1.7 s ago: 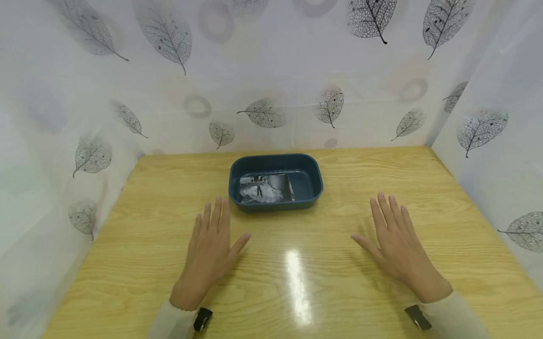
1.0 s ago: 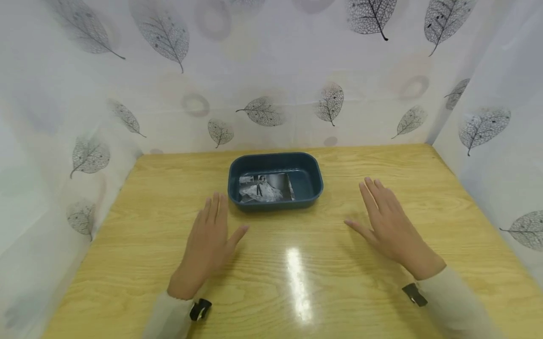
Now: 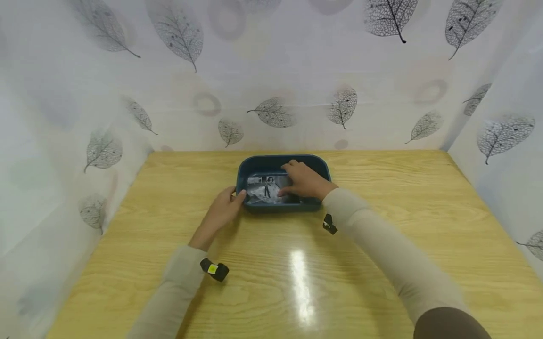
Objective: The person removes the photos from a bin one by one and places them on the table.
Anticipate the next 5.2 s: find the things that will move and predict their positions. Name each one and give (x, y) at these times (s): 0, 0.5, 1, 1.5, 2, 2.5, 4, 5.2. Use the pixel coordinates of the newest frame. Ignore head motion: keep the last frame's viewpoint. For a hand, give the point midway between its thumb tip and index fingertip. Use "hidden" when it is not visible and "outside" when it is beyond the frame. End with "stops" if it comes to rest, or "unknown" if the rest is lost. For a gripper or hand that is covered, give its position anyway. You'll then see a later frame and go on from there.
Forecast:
black-and-white photo of a standing figure: (272, 188) (272, 189) (273, 188) (275, 190) (277, 187) (281, 185) (364, 181) (354, 188)
right hand: (279, 181) (280, 187) (281, 186) (285, 186) (289, 172) (295, 167) (373, 162) (365, 173)

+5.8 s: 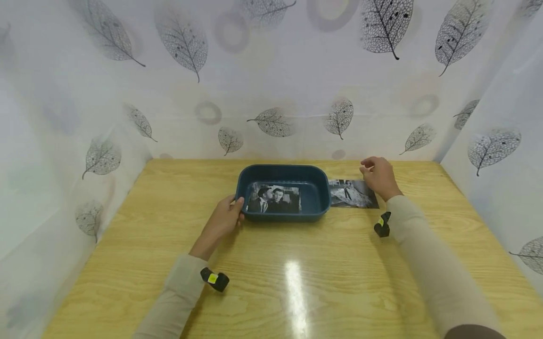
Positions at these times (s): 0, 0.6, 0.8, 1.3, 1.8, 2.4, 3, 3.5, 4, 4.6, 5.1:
black-and-white photo of two men in suits: (274, 199) (274, 199) (274, 199) (274, 199) (274, 198) (275, 197) (279, 193) (308, 172) (365, 171) (403, 191) (412, 202)
right hand: (361, 165) (324, 152) (309, 159) (291, 185) (289, 198) (291, 191) (294, 176) (325, 154) (379, 153) (419, 175) (430, 186)

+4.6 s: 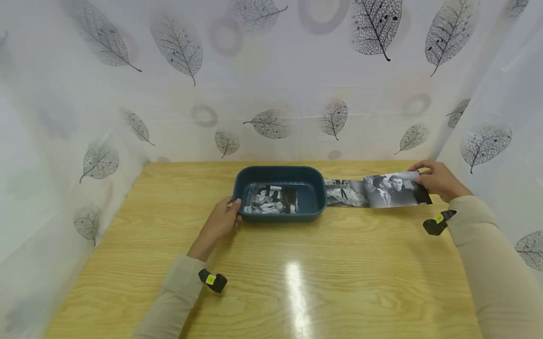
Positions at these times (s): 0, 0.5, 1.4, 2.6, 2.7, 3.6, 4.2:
black-and-white photo of two men in suits: (397, 189) (407, 200) (400, 205) stops
right hand: (413, 174) (425, 184) (422, 194) (414, 177) (407, 169) (311, 167) (287, 196)

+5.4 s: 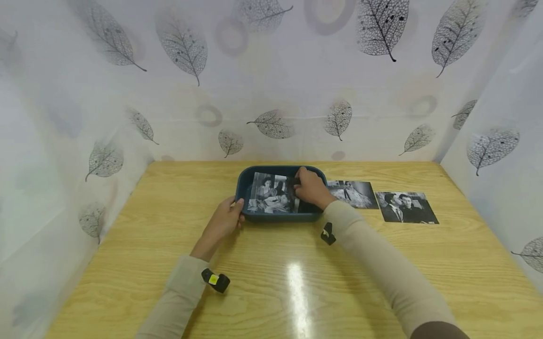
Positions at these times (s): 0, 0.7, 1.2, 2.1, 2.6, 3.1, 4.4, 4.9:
black-and-white photo of seated people: (276, 193) (289, 179) (324, 176) (363, 212) (360, 232) (357, 235) (366, 230) (366, 230)
right hand: (295, 182) (312, 166) (347, 161) (383, 198) (377, 216) (377, 221) (373, 206) (333, 170)

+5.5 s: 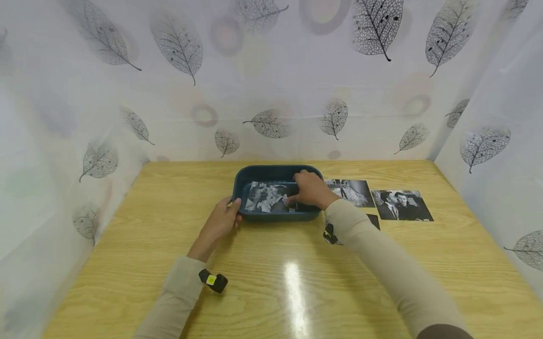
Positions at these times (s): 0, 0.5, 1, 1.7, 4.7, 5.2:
black-and-white photo of a group scene: (271, 198) (272, 198) (272, 196) (274, 191) (421, 251) (421, 251)
right hand: (290, 191) (289, 199) (292, 191) (295, 179) unknown

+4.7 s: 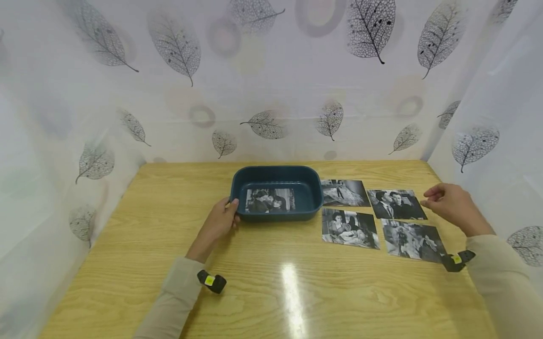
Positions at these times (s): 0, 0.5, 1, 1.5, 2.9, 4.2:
black-and-white photo of a couple: (270, 200) (270, 200) (270, 200) (270, 200) (274, 194) (295, 231)

